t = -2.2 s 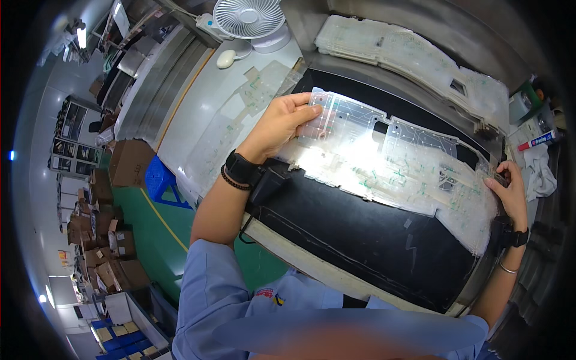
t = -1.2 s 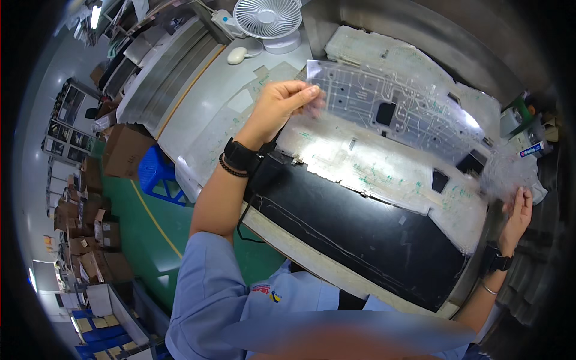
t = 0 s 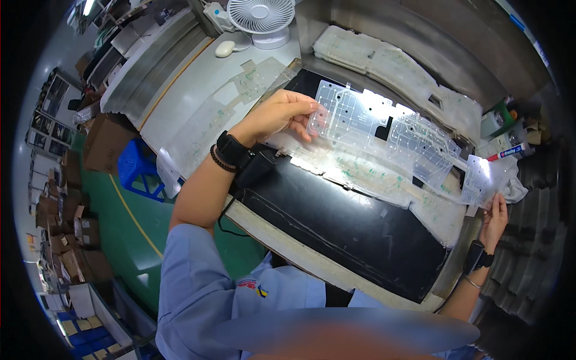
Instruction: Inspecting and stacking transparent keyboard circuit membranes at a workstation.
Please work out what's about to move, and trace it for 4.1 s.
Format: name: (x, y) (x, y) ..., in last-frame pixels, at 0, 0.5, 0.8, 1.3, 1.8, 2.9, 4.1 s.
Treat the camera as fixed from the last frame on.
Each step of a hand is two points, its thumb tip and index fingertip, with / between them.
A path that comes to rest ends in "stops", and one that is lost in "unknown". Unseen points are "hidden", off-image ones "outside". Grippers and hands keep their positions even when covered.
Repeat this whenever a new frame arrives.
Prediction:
transparent keyboard circuit membrane: (409, 139) (399, 131) (389, 128) (368, 119) (364, 123) (411, 82) (404, 77)
transparent keyboard circuit membrane: hidden hidden hidden hidden hidden (375, 168) (381, 151)
left hand: (315, 104)/(325, 116) (304, 93)/(313, 103) (288, 81)/(299, 88) (264, 68)/(275, 71) (260, 67)/(268, 70) (276, 62)/(266, 44) (294, 88)/(294, 87)
right hand: (497, 198)/(496, 192) (492, 196)/(490, 189) (485, 194)/(483, 185) (471, 200)/(471, 184) (470, 201)/(469, 185) (485, 139)/(485, 132) (476, 195)/(475, 190)

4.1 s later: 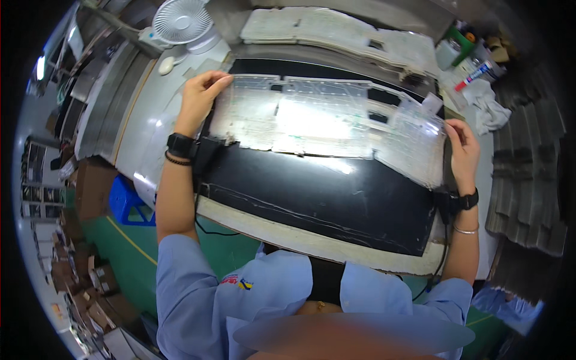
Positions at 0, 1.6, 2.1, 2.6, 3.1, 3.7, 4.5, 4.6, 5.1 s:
transparent keyboard circuit membrane: (328, 110) (359, 93) (363, 96) (345, 89) (327, 85) (322, 87) (323, 101) stops
left hand: (228, 80)/(229, 78) (250, 91)/(258, 96) (251, 90)/(260, 95) (228, 82)/(238, 86) (212, 75)/(221, 78) (204, 75)/(212, 77) stops
right hand: (451, 128)/(448, 122) (481, 131)/(478, 124) (480, 131)/(477, 124) (468, 129)/(463, 121) (454, 130)/(448, 120) (443, 137)/(437, 124) stops

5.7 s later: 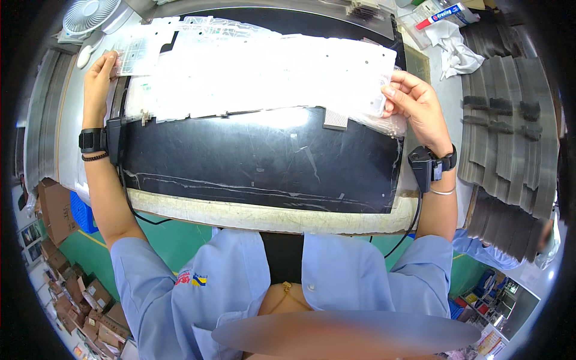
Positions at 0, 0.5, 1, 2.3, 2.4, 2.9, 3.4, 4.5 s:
transparent keyboard circuit membrane: (248, 65) (247, 66) (249, 70) outside stops
transparent keyboard circuit membrane: hidden hidden hidden (268, 77) (268, 77) (268, 74) (267, 53) (249, 49)
left hand: (113, 56)/(120, 55) (113, 55)/(120, 56) (114, 57)/(121, 57) outside (163, 44)/outside (151, 66)/(147, 62) (135, 51)/(137, 47) (135, 54)/(134, 33)

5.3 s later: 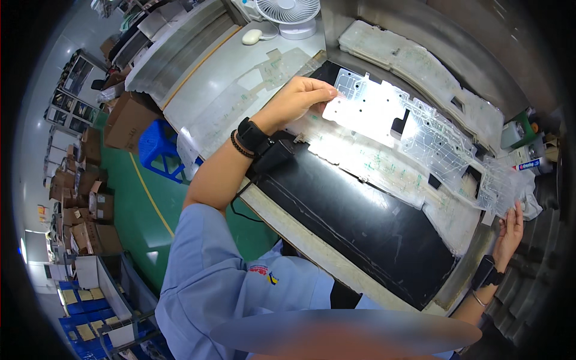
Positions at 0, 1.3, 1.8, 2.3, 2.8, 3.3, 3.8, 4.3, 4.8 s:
transparent keyboard circuit membrane: (428, 142) (420, 134) (396, 120) (392, 127) (390, 130) (418, 104) (426, 76) stops
transparent keyboard circuit membrane: hidden hidden hidden hidden hidden (396, 165) (396, 165) (406, 161) (407, 151)
left hand: (333, 92)/(340, 98) (317, 83)/(324, 88) (293, 64)/(299, 66) (287, 63)/(293, 64) (289, 61)/(295, 63) (310, 65)/(316, 58) (321, 112)/(328, 76) (317, 92)/(316, 88) (318, 78)/(322, 70)
right hand: (512, 213)/(514, 202) (503, 208)/(502, 199) (484, 210)/(485, 195) (480, 211)/(480, 196) (482, 210)/(482, 195) (505, 183)/(504, 175) (495, 167)/(503, 154) (479, 203)/(480, 196) (492, 201)/(493, 190)

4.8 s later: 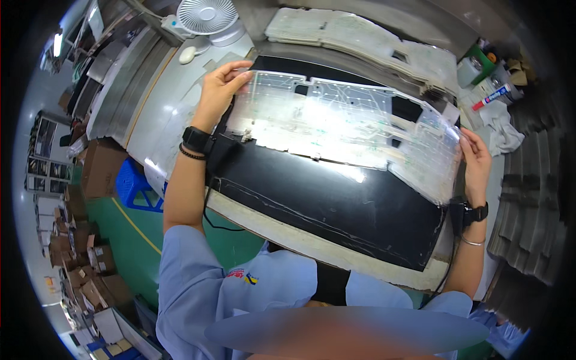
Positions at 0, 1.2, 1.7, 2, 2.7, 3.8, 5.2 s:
transparent keyboard circuit membrane: (351, 115) (356, 119) (355, 110) (349, 110) (356, 115) (365, 97) (363, 102)
left hand: (247, 75)/(250, 66) (240, 76)/(244, 74) (242, 75)/(246, 69) (245, 79)/(250, 65) (263, 89)/(259, 62) (258, 84)/(268, 88) (277, 99)/(265, 81)
right hand: (463, 138)/(461, 128) (456, 137)/(454, 126) (466, 139)/(463, 127) (472, 136)/(470, 126) (473, 150)/(470, 140) (485, 142)/(482, 134) (482, 142)/(481, 135)

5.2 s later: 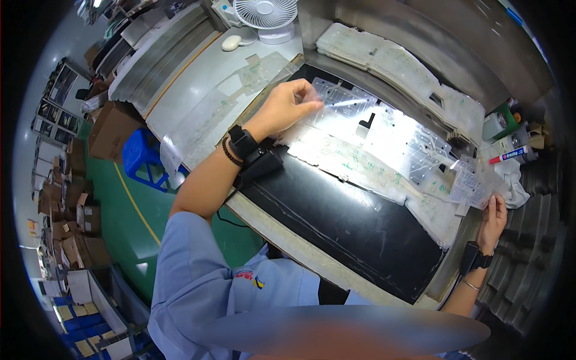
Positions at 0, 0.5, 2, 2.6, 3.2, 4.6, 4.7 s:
transparent keyboard circuit membrane: (400, 139) (406, 140) (377, 133) (374, 135) (387, 141) (396, 130) (396, 129)
left hand: (321, 113)/(313, 92) (322, 107)/(325, 92) (325, 114)/(332, 95) (325, 118)/(332, 115) (320, 116)/(321, 83) (321, 111)/(325, 96) (320, 112)/(324, 97)
right hand: (493, 200)/(493, 194) (493, 202)/(492, 194) (368, 107)/(367, 107) (340, 107)/(334, 94) (465, 164)/(470, 155) (378, 83)/(372, 78) (381, 85)/(377, 79)

